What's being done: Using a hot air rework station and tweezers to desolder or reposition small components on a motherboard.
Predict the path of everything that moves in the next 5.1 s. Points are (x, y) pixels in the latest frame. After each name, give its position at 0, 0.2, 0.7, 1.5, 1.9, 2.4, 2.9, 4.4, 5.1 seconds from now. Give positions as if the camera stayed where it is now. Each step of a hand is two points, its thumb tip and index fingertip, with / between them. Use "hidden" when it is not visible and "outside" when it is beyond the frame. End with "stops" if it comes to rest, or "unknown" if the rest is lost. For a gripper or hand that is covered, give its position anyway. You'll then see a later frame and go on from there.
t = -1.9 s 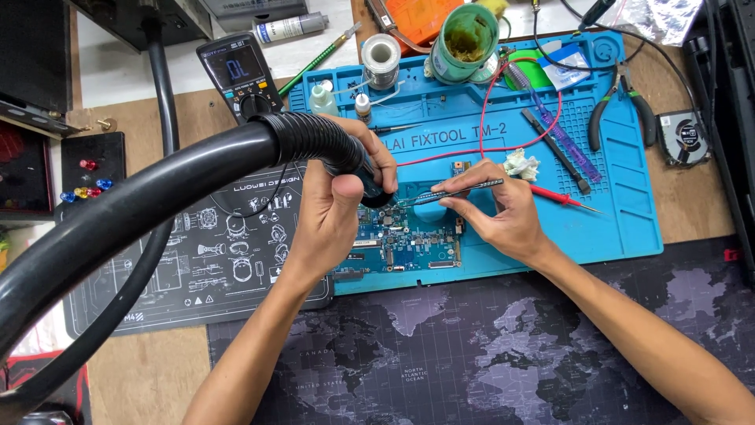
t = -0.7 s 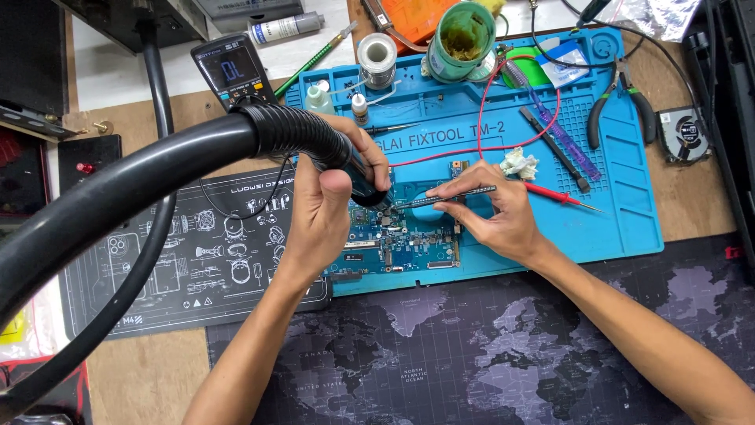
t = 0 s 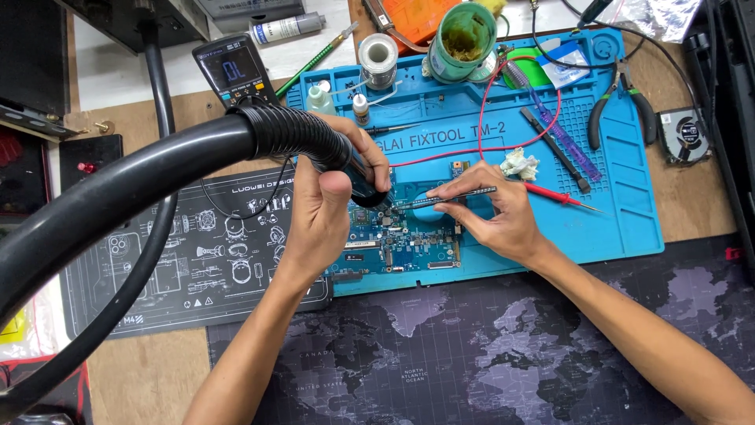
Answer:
right hand: (435, 208)/(441, 195) (443, 202)/(448, 188) (439, 206)/(443, 190) (435, 207)/(440, 193) (439, 204)/(442, 188) (436, 205)/(441, 189) (436, 205)/(442, 191) (437, 222)/(443, 210) (435, 223)/(440, 210)

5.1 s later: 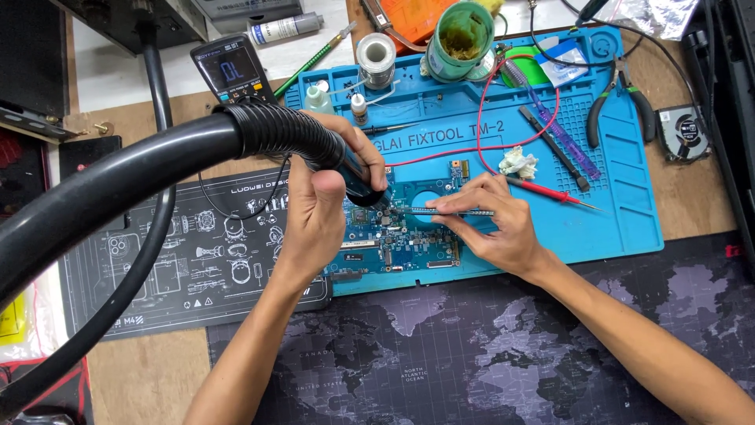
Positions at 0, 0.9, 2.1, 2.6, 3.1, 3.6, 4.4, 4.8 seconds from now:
black hot air gun handpiece: (328, 149) (330, 152) (308, 151) (305, 147) (340, 155) (331, 148) (329, 149) (321, 149)
metal tweezers: (446, 211) (448, 211) (470, 184) (473, 165) (448, 212) stops
left hand: (325, 180)/(355, 144) (329, 182)/(362, 146) (298, 180)/(334, 141) (290, 176)/(337, 138) (341, 191)/(374, 155) (332, 178)/(366, 147) (331, 181)/(363, 149) (314, 181)/(351, 146)
right hand: (433, 222)/(439, 209) (436, 221)/(442, 209) (455, 198)/(468, 184) (465, 173)/(472, 159) (435, 222)/(444, 208) stops

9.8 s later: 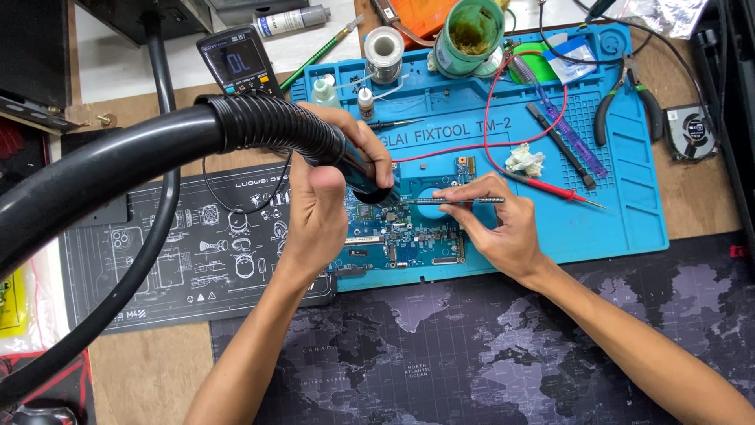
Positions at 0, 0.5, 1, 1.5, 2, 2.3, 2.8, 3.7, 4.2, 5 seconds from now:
black hot air gun handpiece: (328, 145) (327, 144) (358, 83) (350, 87) (345, 91) (357, 88) (363, 89) (358, 86) (348, 84) (319, 140)
metal tweezers: (453, 201) (526, 164) (505, 101) (495, 99) (496, 101) (493, 103) (491, 105) (493, 102) (496, 98) (490, 175)
left hand: (325, 175)/(357, 136) (318, 173)/(353, 138) (345, 105)/(369, 57) (328, 104)/(359, 68) (318, 110)/(345, 75) (348, 112)/(372, 69) (356, 108)/(377, 68) (348, 109)/(371, 67) (338, 106)/(365, 64) (300, 169)/(331, 122)
right hand: (442, 211)/(450, 198) (501, 167)/(517, 155) (490, 107)/(502, 98) (483, 105)/(489, 94) (485, 107)/(492, 94) (484, 106)/(489, 98) (479, 108)/(484, 101) (482, 104)/(486, 96) (484, 101)/(489, 92) (474, 182)/(481, 171)

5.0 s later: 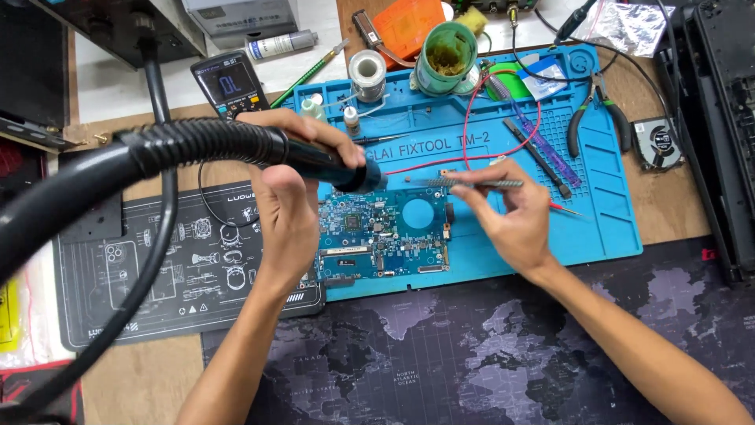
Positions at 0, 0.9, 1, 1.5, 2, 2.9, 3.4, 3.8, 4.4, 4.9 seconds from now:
black hot air gun handpiece: (295, 153) (317, 151) (316, 152) (316, 150) (315, 150) (327, 121) (303, 128) (280, 148) (294, 163) (289, 165)
metal tweezers: (467, 183) (444, 201) (442, 200) (439, 197) (440, 198) (476, 121) (463, 116) (472, 149) (442, 209) (441, 208)
left hand: (275, 181)/(308, 137) (307, 174)/(343, 144) (308, 174)/(343, 144) (308, 171)/(341, 144) (304, 172)/(340, 143) (317, 146)/(337, 99) (283, 151)/(312, 105) (255, 171)/(289, 125) (279, 182)/(313, 147) (275, 185)/(307, 148)
right hand: (453, 190)/(459, 180) (432, 211)/(438, 199) (432, 210)/(437, 199) (430, 207)/(435, 196) (430, 208)/(434, 195) (463, 126)/(473, 116) (452, 120)/(459, 113) (456, 155)/(465, 145) (433, 219)/(439, 207) (432, 219)/(436, 206)

